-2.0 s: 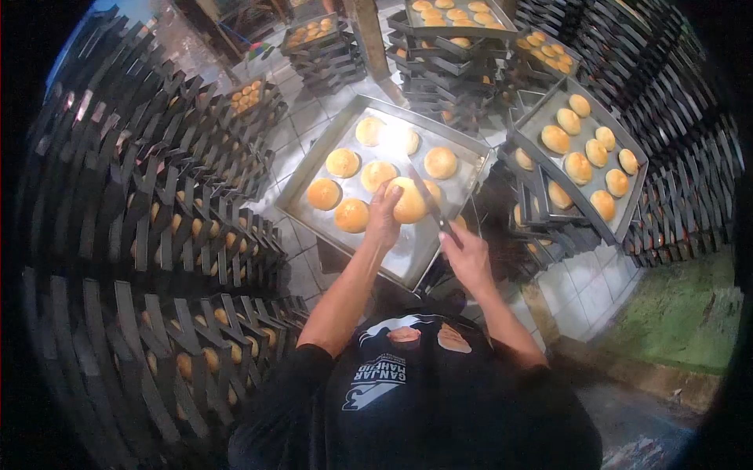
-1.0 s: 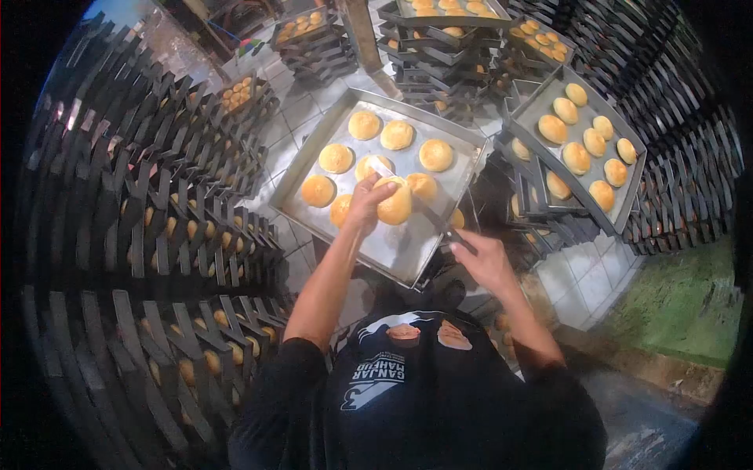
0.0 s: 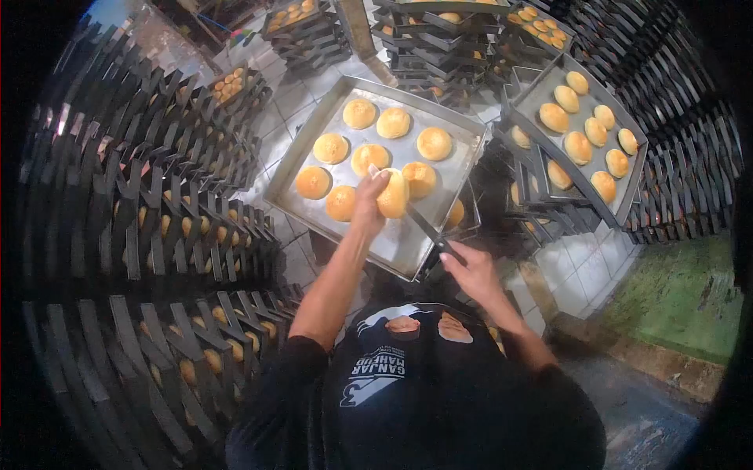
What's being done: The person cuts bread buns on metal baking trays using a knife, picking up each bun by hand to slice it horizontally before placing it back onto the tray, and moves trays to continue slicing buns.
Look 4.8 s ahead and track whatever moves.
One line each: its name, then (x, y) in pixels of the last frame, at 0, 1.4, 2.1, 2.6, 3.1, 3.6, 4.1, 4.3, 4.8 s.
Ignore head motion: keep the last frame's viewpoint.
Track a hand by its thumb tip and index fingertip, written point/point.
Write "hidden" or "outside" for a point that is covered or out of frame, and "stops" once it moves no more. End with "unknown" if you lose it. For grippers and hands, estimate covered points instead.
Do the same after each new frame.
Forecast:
long knife with black handle: (428, 229) (505, 196) (458, 176) (463, 173) (459, 174) (463, 187) (468, 202) (457, 185) (455, 180)
golden bread bun: (392, 194) (402, 227) stops
golden bread bun: (434, 143) (449, 142) (414, 146) (432, 165) (442, 180) (432, 176) (417, 163) (440, 172) (441, 164)
left hand: (386, 174)/(390, 169) (457, 142)/(440, 133) (395, 122)/(409, 120) (427, 143)/(431, 138) (449, 162)/(448, 155) (436, 155)/(436, 152) (418, 138)/(419, 136) (438, 145)/(440, 146) (434, 138)/(438, 140)
right hand: (445, 256)/(446, 240) (512, 239)/(507, 234) (475, 225)/(480, 208) (482, 223)/(486, 207) (482, 216)/(485, 197) (488, 227)/(488, 210) (490, 239)/(490, 222) (474, 221)/(475, 206) (466, 209)/(469, 193)

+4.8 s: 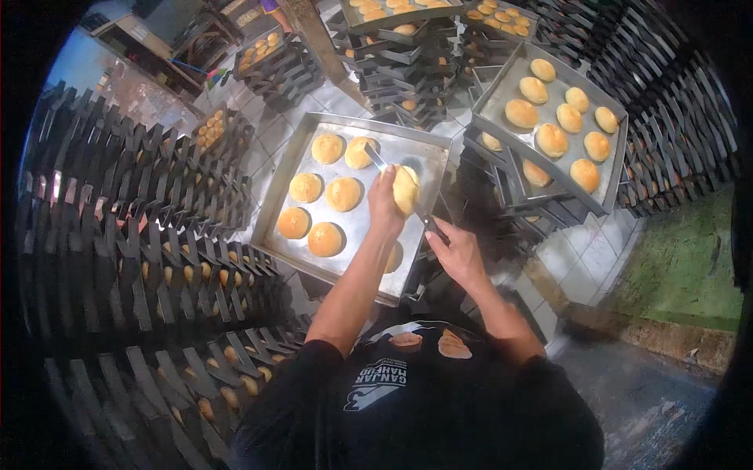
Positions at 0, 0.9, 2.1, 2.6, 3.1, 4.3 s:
long knife with black handle: (415, 207) (475, 217) (399, 206) (403, 211) (400, 205) (404, 217)
golden bread bun: (404, 190) (406, 171) stops
golden bread bun: (360, 153) (364, 152) (350, 178) (363, 190) (377, 200) (375, 195)
left hand: (390, 167)/(397, 167) (359, 138)/(354, 152) (327, 163)/(339, 160) (345, 171)/(355, 167) (361, 181)/(371, 178) (369, 172)/(372, 172)
right hand: (429, 234)/(433, 216) (494, 270)/(494, 260) (428, 254)/(429, 235) (431, 256)/(432, 237) (425, 245)/(427, 224) (418, 244)/(420, 229)

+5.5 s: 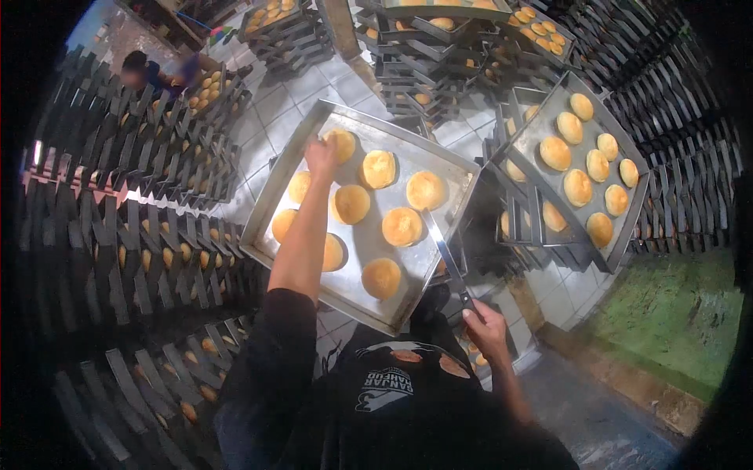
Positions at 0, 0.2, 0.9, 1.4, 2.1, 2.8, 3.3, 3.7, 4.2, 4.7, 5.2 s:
long knife with black handle: (449, 261) (445, 253) (390, 234) (401, 251) (400, 246) (402, 266) (390, 253) (421, 268) (412, 253) (371, 250) (376, 266)
golden bread bun: (339, 146) (342, 144) (336, 197) (352, 215) (384, 245) (377, 240) (375, 224) (334, 154) stops
golden bread bun: (300, 187) (300, 187) (300, 187) (300, 187) (300, 187) (300, 187) (300, 187) (300, 187) (310, 191) (303, 216) (321, 225)
left hand: (331, 132)/(313, 133) (351, 144)/(329, 137) (307, 174)/(324, 169) (331, 189)/(347, 184) (379, 220)/(385, 216) (371, 217)/(377, 207) (365, 202)/(370, 192) (310, 139)/(319, 140) (312, 183)/(298, 178) (271, 209)/(288, 198) (288, 219)/(306, 206)
right hand: (466, 312)/(462, 303) (463, 306)/(462, 292) (419, 290)/(424, 267) (429, 308)/(433, 283) (426, 293)/(427, 270) (430, 310)/(431, 286) (408, 286)/(411, 264) (445, 314)/(443, 298) (438, 302)/(436, 286) (401, 296)/(400, 271) (407, 317)/(410, 292)

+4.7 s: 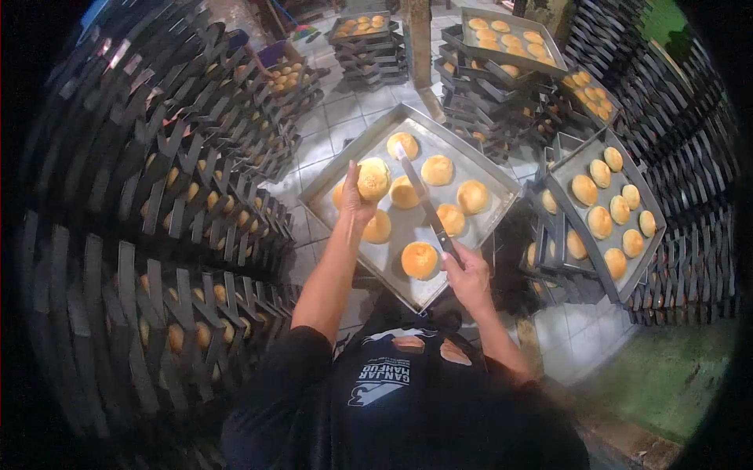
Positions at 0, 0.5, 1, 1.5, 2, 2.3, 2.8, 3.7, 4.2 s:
long knife with black handle: (429, 211) (432, 222) (438, 208) (428, 207) (428, 221) (422, 224) (408, 216) (452, 233) (459, 231)
golden bread bun: (373, 180) (391, 187) (414, 204) (411, 208) (407, 208) (412, 218) (404, 206) (368, 168) (368, 168)
left hand: (352, 162)/(365, 162) (369, 168)/(384, 167) (401, 183)/(408, 182) (409, 187)/(411, 189) (405, 184)/(407, 183) (412, 198)/(412, 195) (400, 183)/(402, 182) (413, 182)/(399, 171) (403, 175)/(410, 174)
right hand: (445, 256)/(447, 237) (447, 273)/(452, 255) (451, 256)/(456, 239) (441, 251)/(444, 236) (445, 256)/(447, 240) (438, 258)/(441, 241) (417, 241)/(422, 226) (465, 280)/(464, 268) (463, 263)/(465, 250)

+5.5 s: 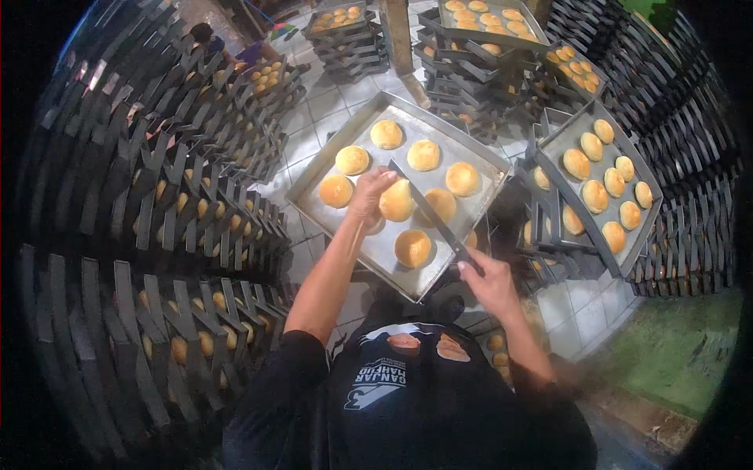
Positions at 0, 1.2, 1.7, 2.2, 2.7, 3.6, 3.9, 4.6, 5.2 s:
long knife with black handle: (438, 221) (432, 207) (425, 204) (424, 214) (470, 232) (415, 215) (411, 218) (416, 208) (433, 217)
golden bread bun: (397, 200) (404, 184) (403, 177) (400, 172) (388, 176) stops
golden bread bun: (373, 222) (373, 222) (373, 222) (373, 222) (369, 213) (366, 199) (368, 194) (393, 211) (388, 212)
left hand: (394, 175)/(397, 175) (392, 168)/(389, 155) (396, 167)/(397, 160) (393, 160)/(396, 155) (366, 186)/(354, 178) (342, 179)/(360, 177) (345, 174)/(361, 167) (383, 185)/(391, 183) (384, 186)/(393, 180)
right hand: (461, 262)/(465, 244) (447, 241)/(446, 229) (440, 232)/(441, 215) (434, 245)/(436, 234) (482, 281)/(481, 272) (428, 249)/(430, 229) (429, 260)/(432, 243) (446, 247)/(449, 230) (469, 254)/(464, 238)

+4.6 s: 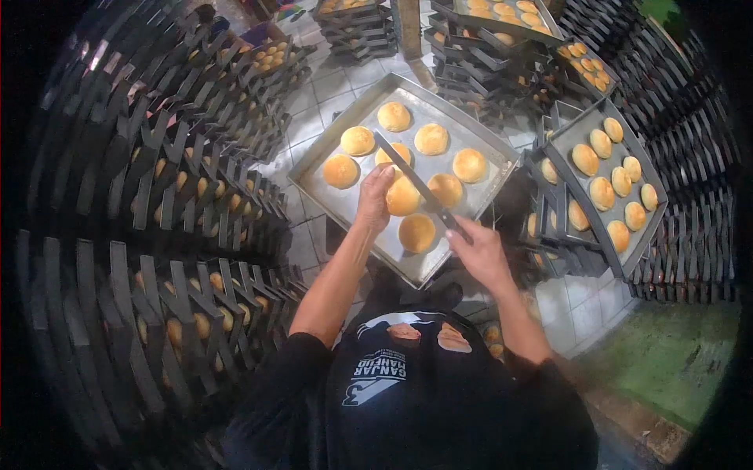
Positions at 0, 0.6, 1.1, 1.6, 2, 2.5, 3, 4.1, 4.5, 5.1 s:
long knife with black handle: (425, 192) (441, 202) (438, 199) (437, 200) (436, 208) (437, 226) (422, 218) (421, 256) (451, 238) (410, 191)
golden bread bun: (400, 194) (395, 194) (414, 203) (412, 201) (403, 201) (386, 195) (404, 197) (369, 194) (367, 206) (367, 206)
left hand: (390, 167)/(398, 165) (393, 168)/(401, 162) (413, 178)/(417, 175) (410, 176)/(414, 179) (402, 177)/(404, 184) (384, 169)/(391, 173) (388, 170)/(402, 174) (335, 173)/(356, 174) (331, 157)/(320, 158) (337, 153)/(347, 151)
right hand: (454, 234)/(457, 216) (477, 242)/(472, 225) (465, 234)/(462, 218) (464, 233)/(461, 220) (464, 239)/(460, 228) (462, 258)/(461, 243) (441, 251)/(443, 237) (441, 284)/(442, 274) (471, 285)/(470, 277) (430, 238)/(432, 224)

